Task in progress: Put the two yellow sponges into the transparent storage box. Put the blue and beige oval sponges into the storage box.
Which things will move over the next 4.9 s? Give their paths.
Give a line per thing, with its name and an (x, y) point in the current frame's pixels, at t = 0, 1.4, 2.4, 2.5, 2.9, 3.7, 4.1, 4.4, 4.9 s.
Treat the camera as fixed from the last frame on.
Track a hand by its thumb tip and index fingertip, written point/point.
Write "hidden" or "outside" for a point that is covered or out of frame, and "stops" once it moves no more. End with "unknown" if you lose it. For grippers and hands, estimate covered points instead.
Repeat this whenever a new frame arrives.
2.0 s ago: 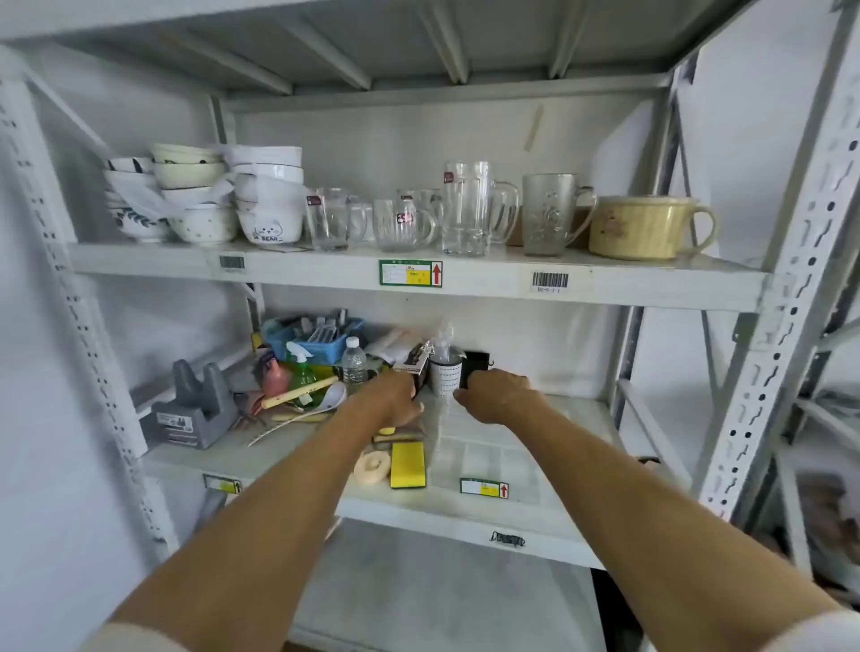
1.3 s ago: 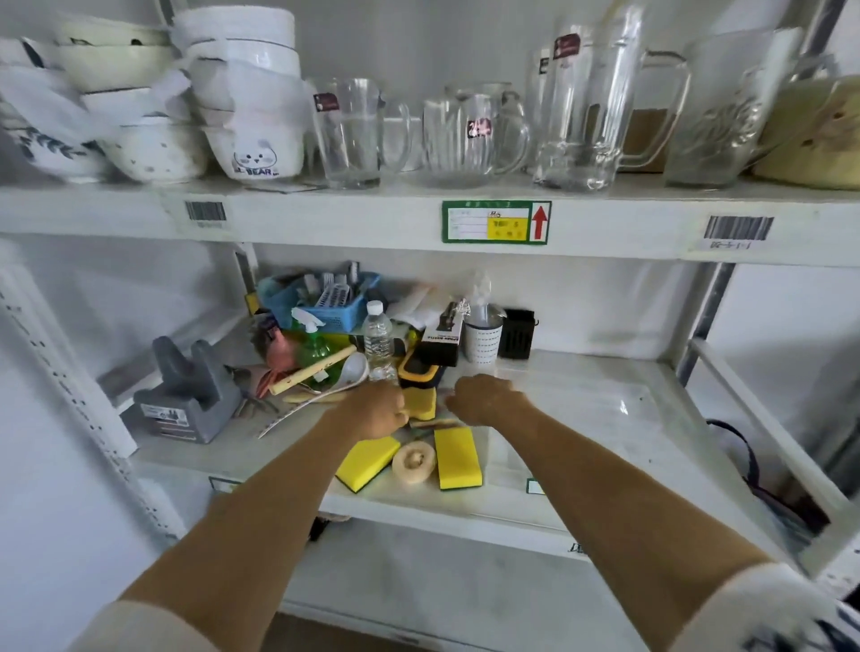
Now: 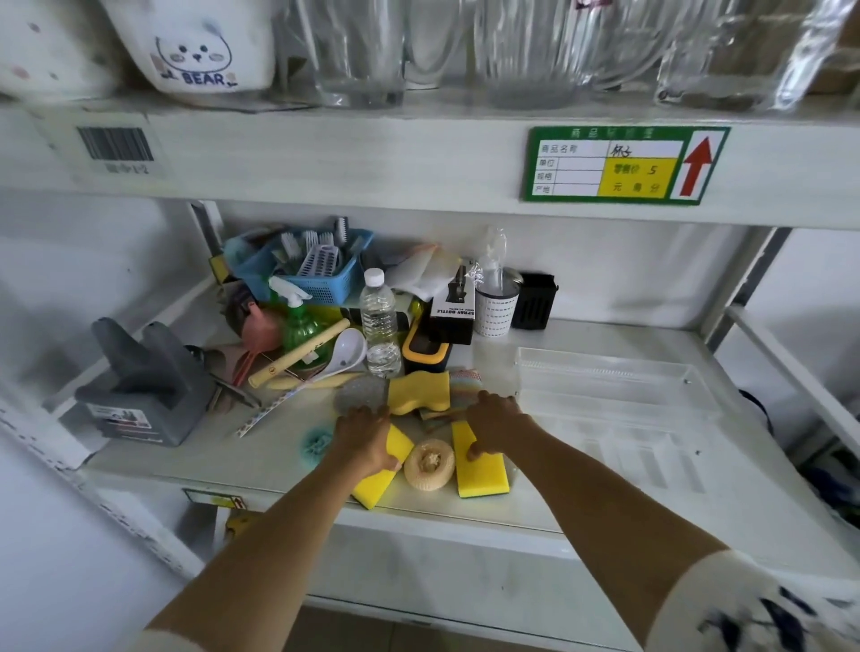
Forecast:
yellow rectangular sponge with green backing: (380, 468) (529, 414) (539, 448) stops
yellow rectangular sponge with green backing: (480, 460) (567, 429) (563, 447) stops
blue oval sponge: (316, 446) (316, 446) (316, 446) (316, 446) (325, 446) (345, 446) (433, 376) (519, 366) (612, 425)
beige oval sponge: (429, 464) (429, 464) (429, 464) (429, 464) (429, 464) (422, 456) (474, 381) (583, 367) (654, 438)
left hand: (400, 464)/(380, 412) (538, 415)/(517, 390) (519, 425)/(509, 407) (489, 417)/(483, 405) (360, 435)/(348, 416) (350, 443)/(325, 426) (438, 371)/(417, 356) (526, 362)/(514, 339) (594, 416)/(604, 393)
right hand: (469, 454)/(468, 414) (574, 409)/(587, 386) (544, 386)/(549, 384) (510, 382)/(513, 382) (429, 450)/(445, 428) (418, 458)/(434, 422) (477, 377)/(490, 351) (586, 363)/(604, 343) (661, 436)/(667, 408)

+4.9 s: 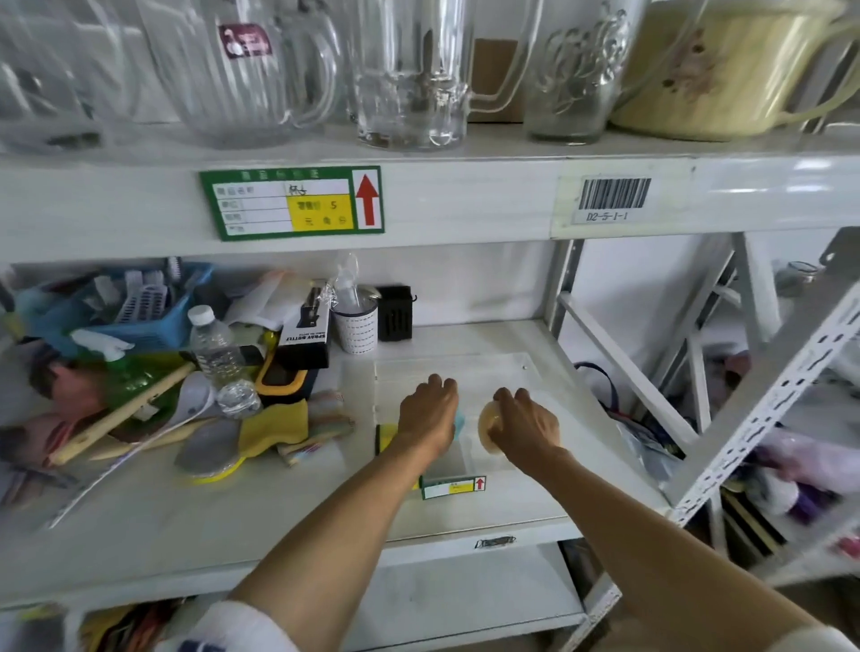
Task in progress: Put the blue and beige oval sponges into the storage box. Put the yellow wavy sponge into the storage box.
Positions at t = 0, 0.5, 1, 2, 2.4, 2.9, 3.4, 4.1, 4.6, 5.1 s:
blue oval sponge: (456, 422) (462, 455) (459, 450) hidden hidden (443, 462) stops
beige oval sponge: (493, 426) (479, 445) (480, 448) (490, 445) stops
yellow wavy sponge: (274, 426) (274, 426) (274, 426) (274, 426) (274, 426) (263, 429) (263, 433) (281, 421) (362, 375) (503, 377)
left hand: (437, 417)/(444, 394) (444, 440)/(453, 415) (465, 462)/(457, 429) (265, 433)/(263, 435) (185, 452)/(185, 455) (225, 440)/(215, 431) (217, 446)/(208, 430) (238, 456)/(236, 441) (334, 410)/(328, 393) (426, 401)/(423, 381)
right hand: (497, 423)/(502, 396) (490, 451)/(482, 420) (475, 423)/(483, 415) (317, 402)/(322, 394) (315, 400)/(317, 391) (278, 413)/(274, 396) (273, 419)/(269, 405) (277, 412)/(287, 387) (370, 370)/(380, 349) (508, 380)/(525, 360)

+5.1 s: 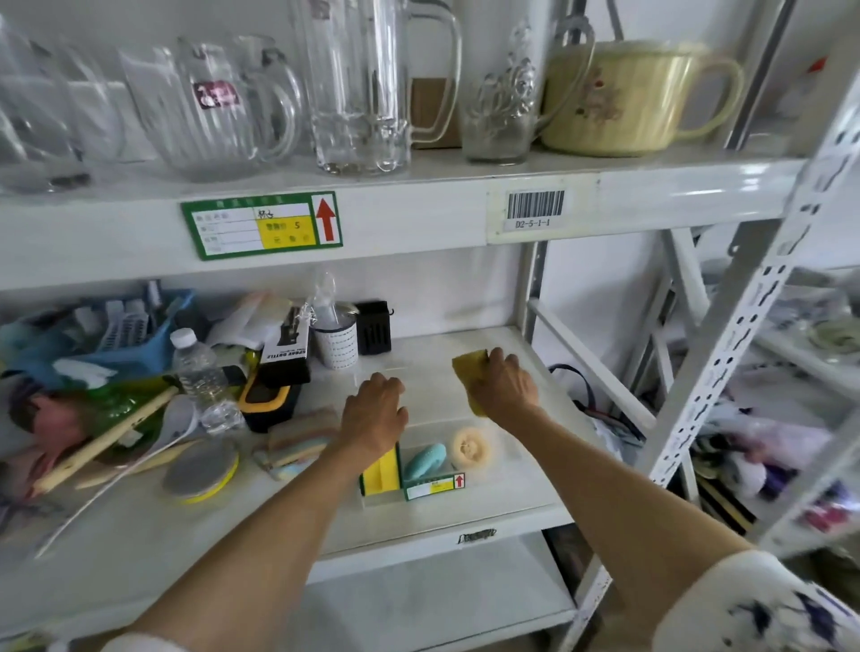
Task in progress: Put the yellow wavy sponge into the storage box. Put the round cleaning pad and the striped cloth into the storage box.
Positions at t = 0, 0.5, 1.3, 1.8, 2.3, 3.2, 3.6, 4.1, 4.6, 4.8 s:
yellow wavy sponge: (474, 378) (506, 411) (516, 426) stops
round silver and yellow cleaning pad: (202, 470) (202, 470) (202, 470) (202, 470) (213, 466) (220, 464) (230, 417) (349, 362) (394, 378) (395, 381)
rainbow striped cloth: (298, 442) (298, 442) (298, 442) (298, 442) (285, 447) (290, 459) (282, 404) (411, 357) (447, 375) (451, 375)
left hand: (403, 405)/(399, 387) (422, 405)/(417, 390) (364, 407)/(362, 392) (232, 452)/(222, 444) (205, 470)/(183, 453) (222, 474)/(184, 450) (228, 431)/(206, 410) (334, 369)/(323, 343) (378, 373)/(379, 352) (378, 375)/(378, 354)
right hand: (478, 380)/(493, 361) (510, 409)/(525, 403) (427, 383)/(443, 369) (311, 420)/(302, 404) (253, 449)/(277, 424) (293, 472)/(282, 428) (289, 411)/(293, 380) (405, 357)/(415, 339) (456, 369)/(449, 353) (453, 371)/(454, 356)

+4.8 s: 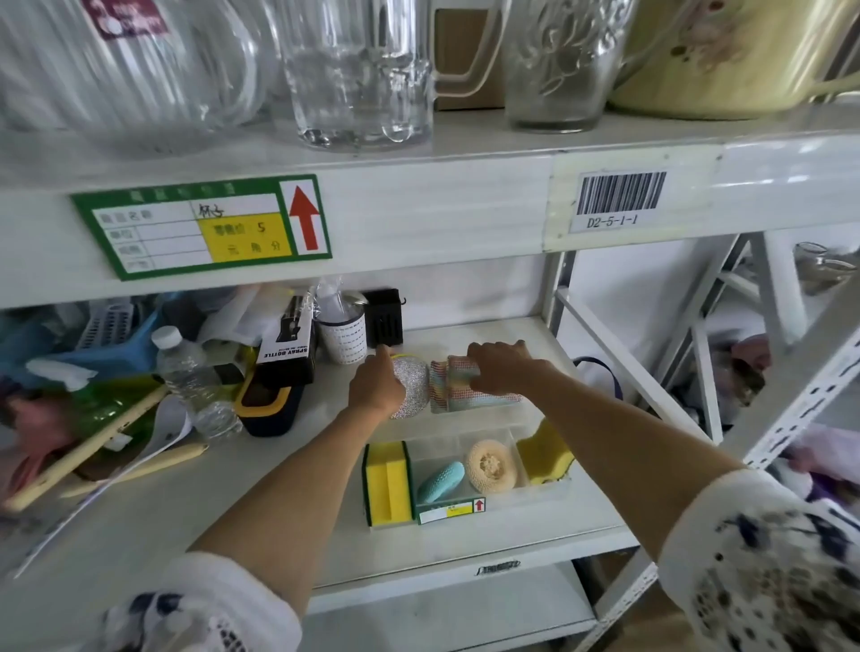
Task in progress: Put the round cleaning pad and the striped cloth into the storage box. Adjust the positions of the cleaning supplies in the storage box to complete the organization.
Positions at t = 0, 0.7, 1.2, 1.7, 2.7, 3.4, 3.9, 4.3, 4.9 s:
yellow rectangular sponge with green backing: (376, 484) (376, 484) (376, 484) (377, 488) (373, 478) (375, 476) (377, 476) (372, 454) (372, 454)
yellow rectangular sponge with green backing: (398, 483) (398, 483) (398, 483) (398, 488) (394, 474) (398, 470) (398, 470) (391, 441) (391, 441)
blue oval sponge: (441, 483) (441, 483) (441, 483) (441, 483) (441, 483) (441, 483) (441, 483) (441, 483) (453, 466)
left hand: (388, 380)/(388, 355) (390, 373)/(386, 340) (376, 399)/(379, 382) (376, 479)/(366, 456) (371, 453)/(368, 442) (369, 447)/(373, 449) (374, 445)/(363, 434) (428, 432)/(431, 410) (453, 464)/(454, 440)
right hand: (474, 376)/(474, 358) (474, 382)/(468, 351) (422, 402)/(416, 396) (397, 484)/(406, 451) (394, 452)/(403, 462) (399, 446)/(410, 468) (402, 445)/(412, 459) (473, 417)/(477, 419) (483, 468)/(480, 436)

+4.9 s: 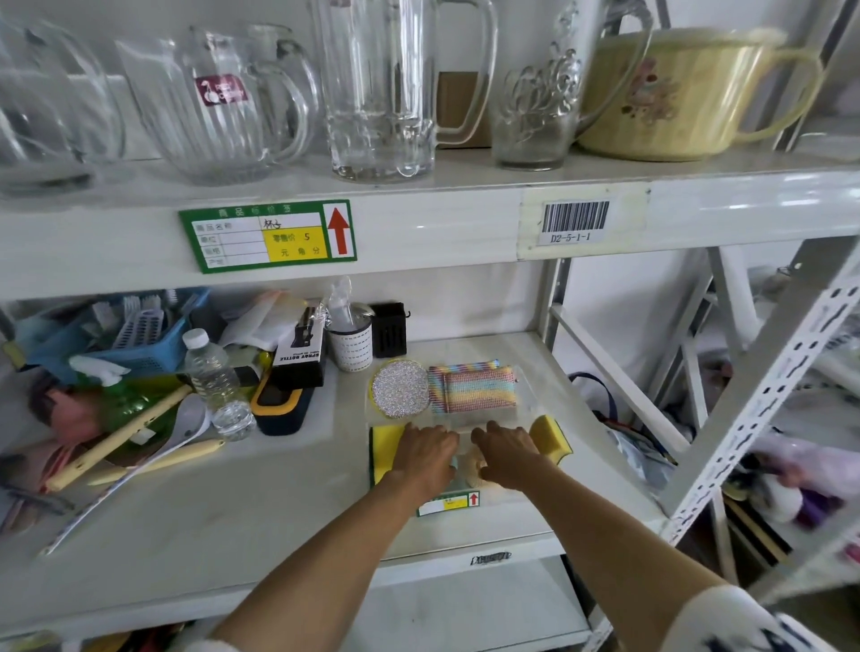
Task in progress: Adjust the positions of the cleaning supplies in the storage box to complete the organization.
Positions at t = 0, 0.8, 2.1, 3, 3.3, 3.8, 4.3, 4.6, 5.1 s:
blue oval sponge: (450, 464) (432, 474) (427, 475) (435, 472) (433, 468) (433, 469) (431, 474) (427, 475) (425, 464)
beige oval sponge: (476, 465) (501, 464) stops
left hand: (450, 459)/(452, 438) (433, 438)/(434, 434) (428, 440)/(426, 433) (438, 442)/(434, 428) (423, 440)/(437, 426) (424, 450)/(448, 444) (416, 456)/(434, 452) (416, 457)/(434, 458) (498, 432)/(503, 416)
right hand: (478, 465)/(476, 436) (489, 439)/(497, 419) (503, 436)/(504, 413) (493, 437)/(501, 414) (491, 436)/(502, 412) (488, 437)/(498, 413) (488, 434)/(499, 411) (489, 433)/(500, 411) (551, 410)/(557, 401)

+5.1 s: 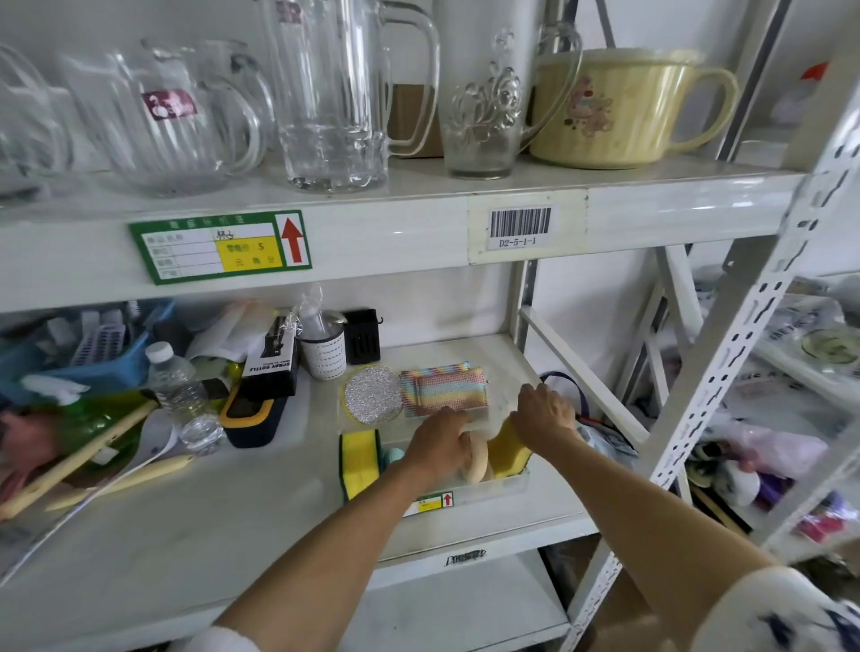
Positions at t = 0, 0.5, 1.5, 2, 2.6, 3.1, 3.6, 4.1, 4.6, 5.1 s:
rainbow striped cloth: (443, 389) (443, 389) (443, 389) (443, 389) (421, 387) (440, 387) (444, 386) stops
left hand: (468, 432)/(473, 416) (496, 437)/(494, 421) (423, 406)/(437, 399) (335, 394)/(340, 366) (366, 380)/(370, 355) (407, 385)/(412, 359) (412, 385)/(415, 364) (413, 385)/(416, 361) (326, 398)/(328, 405) (336, 424)/(333, 448)
right hand: (519, 409)/(525, 399) (520, 418)/(526, 415) (446, 392)/(456, 380) (394, 379)/(389, 366) (436, 358)/(432, 345) (470, 373)/(470, 368) (471, 368)/(473, 371) (479, 377)/(479, 375) (517, 401)/(519, 407) (510, 402)/(514, 409)

